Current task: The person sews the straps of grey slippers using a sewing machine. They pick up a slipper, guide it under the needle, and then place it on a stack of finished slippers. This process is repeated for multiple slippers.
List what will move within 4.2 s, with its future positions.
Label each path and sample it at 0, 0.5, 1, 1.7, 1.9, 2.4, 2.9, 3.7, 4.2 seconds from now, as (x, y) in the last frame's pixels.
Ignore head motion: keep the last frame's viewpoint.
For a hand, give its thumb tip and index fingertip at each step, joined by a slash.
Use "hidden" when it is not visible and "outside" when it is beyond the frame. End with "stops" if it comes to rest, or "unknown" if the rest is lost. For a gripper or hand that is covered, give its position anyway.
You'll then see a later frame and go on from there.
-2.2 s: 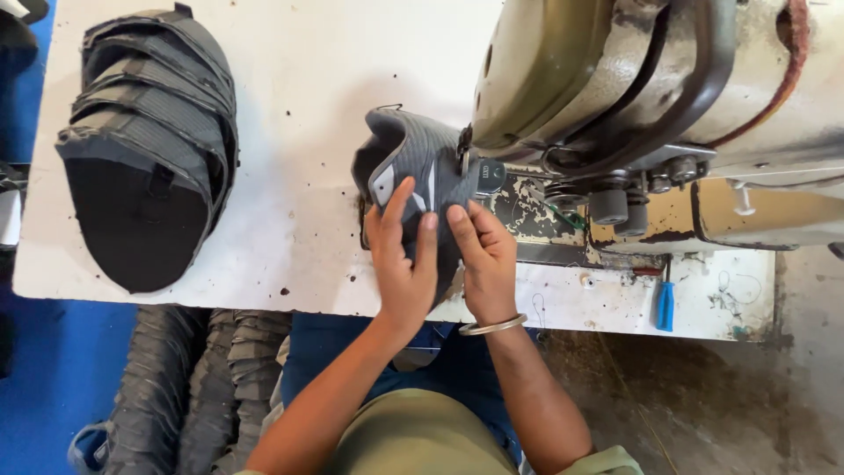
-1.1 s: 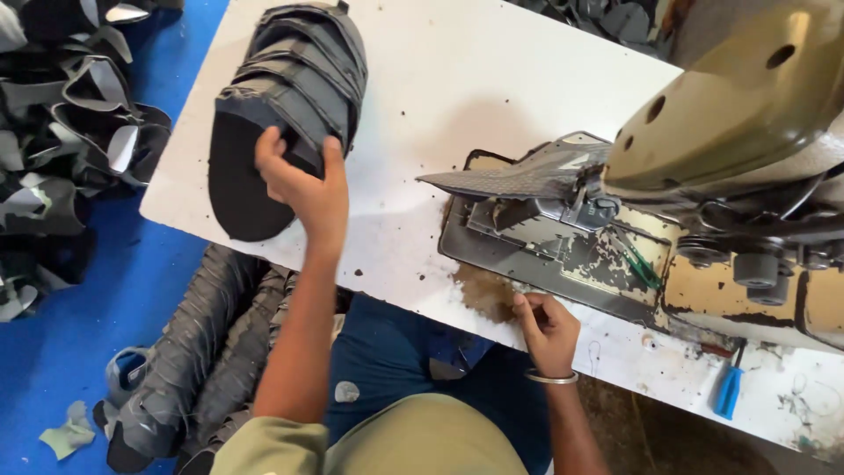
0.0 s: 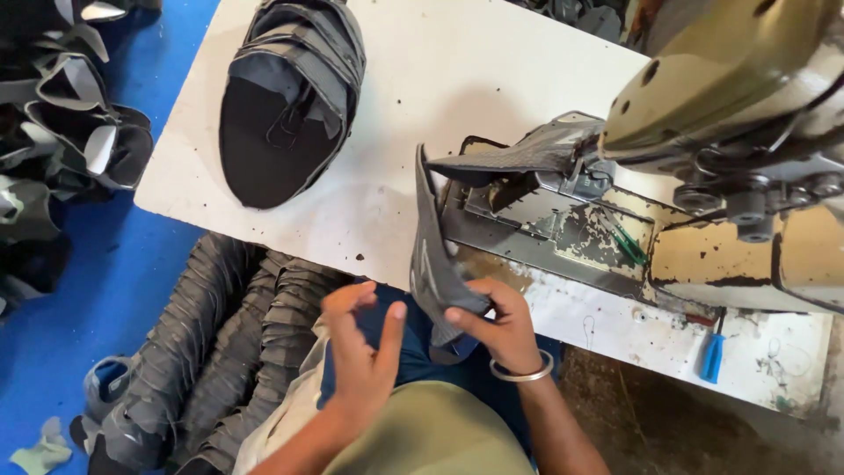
grey slipper upper: (534, 152) (534, 152) (534, 152) (534, 152) (534, 152) (598, 206) hidden hidden hidden
grey slipper upper: (438, 264) (453, 236) (523, 168) (556, 167) (546, 171) (552, 154) (548, 150) (530, 196) (537, 177)
left hand: (397, 308)/(370, 285) (480, 347)/(487, 313) (560, 249)/(556, 199) (538, 206)/(550, 163) (533, 221)/(544, 178) (539, 221)/(556, 173) (534, 228)/(542, 181) (522, 204)/(527, 170) (537, 173)/(538, 145)
right hand: (449, 320)/(459, 297) (506, 304)/(503, 287) (560, 222)/(570, 203) unknown

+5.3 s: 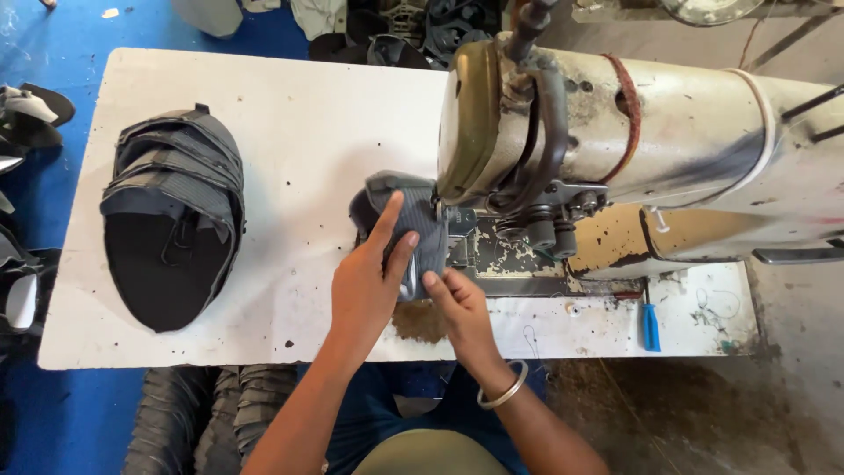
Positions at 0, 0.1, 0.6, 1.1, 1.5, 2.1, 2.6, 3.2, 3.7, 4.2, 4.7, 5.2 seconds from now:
grey slipper upper: (406, 227) (411, 253) (406, 232) (405, 220) (406, 201) (406, 201) (406, 201) (406, 201) (406, 201) (406, 201) (406, 201) (497, 250)
grey slipper upper: (167, 253) (167, 253) (167, 253) (167, 253) (167, 253) (151, 278) (311, 386) (345, 350) (349, 289) (397, 223) (411, 228) (406, 221)
left hand: (413, 242)/(396, 195) (415, 234)/(398, 191) (413, 249)/(393, 218) (416, 200)/(415, 171) (352, 171)/(340, 146) (250, 229)/(198, 207) (353, 431)/(363, 414) (384, 419)/(343, 371) (430, 349)/(413, 312) (427, 266)/(417, 229) (427, 250)/(424, 213) (432, 256)/(428, 218)
right hand: (431, 278)/(417, 279) (431, 280)/(415, 278) (431, 249)/(414, 240) (465, 303)/(460, 303) (458, 294)/(459, 305) (448, 296)/(454, 303) (401, 365)/(403, 324) (397, 371)/(388, 360) (433, 315)/(432, 288) (467, 271)/(478, 243) (715, 286)/(732, 288) (481, 271)/(510, 253)

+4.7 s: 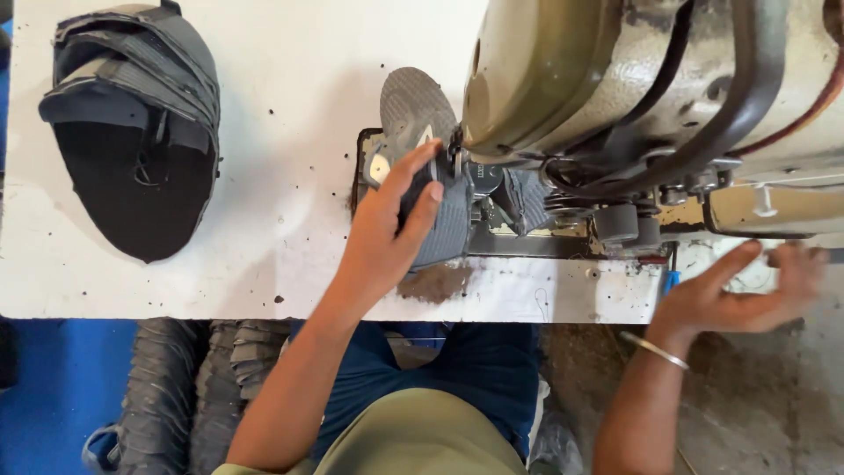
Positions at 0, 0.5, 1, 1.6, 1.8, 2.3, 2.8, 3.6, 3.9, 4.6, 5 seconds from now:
grey slipper upper: (522, 198) (516, 192) outside hidden hidden hidden hidden hidden hidden hidden hidden
grey slipper upper: (422, 169) (419, 160) (419, 147) (424, 201) (423, 190) (439, 154) (418, 167) (415, 183) (411, 173) (407, 134) (407, 134)
grey slipper upper: (132, 172) (132, 172) (132, 172) (132, 172) (132, 172) (132, 172) (132, 172) (132, 172) (132, 172) (132, 172) (112, 150)
left hand: (437, 192)/(434, 146) (443, 201)/(441, 153) (448, 222)/(429, 174) (416, 209)/(416, 168) (414, 190)/(412, 149) (428, 142)/(422, 99) (426, 211)/(412, 157) (429, 207)/(400, 169) (430, 186)/(398, 149) (364, 48)/(346, 14) (216, 120)/(148, 87)
right hand: (775, 241)/(795, 244) (496, 214)/(531, 194) (545, 135)/(561, 109) (458, 214)/(444, 183) (453, 219)/(445, 183) (439, 233)/(430, 227) (458, 201)/(446, 188) (451, 219)/(432, 210) (454, 215)/(436, 202) (443, 261)/(446, 260) (437, 262)/(442, 261)

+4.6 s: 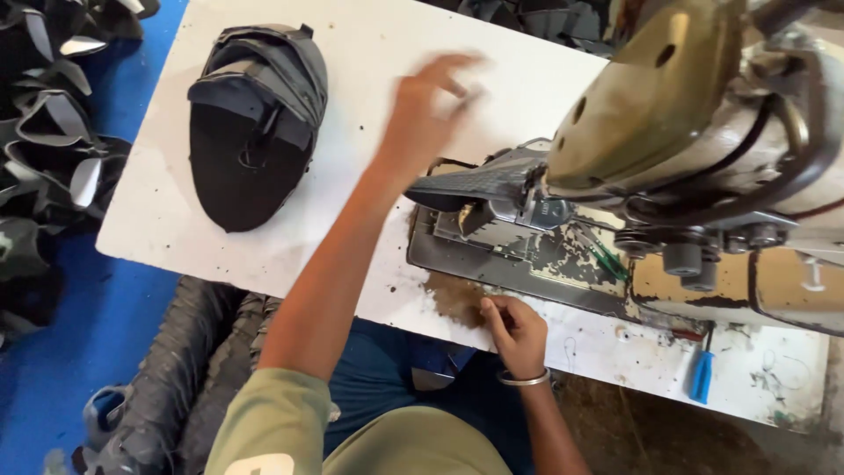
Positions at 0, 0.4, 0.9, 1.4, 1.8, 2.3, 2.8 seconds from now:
grey slipper upper: (248, 152) (228, 138) (287, 269) (416, 316) (406, 300) (508, 203) (522, 204)
left hand: (470, 104)/(464, 74) (318, 131)/(274, 93) (358, 291)/(349, 245) (385, 370)/(349, 320) (456, 388)/(459, 354) (524, 277)/(516, 225) (505, 232)/(510, 190)
right hand: (486, 302)/(488, 302) (480, 301)/(484, 302) (453, 324)/(472, 297) (443, 345)/(443, 321) (480, 346)/(471, 334) (536, 246)/(561, 246) outside

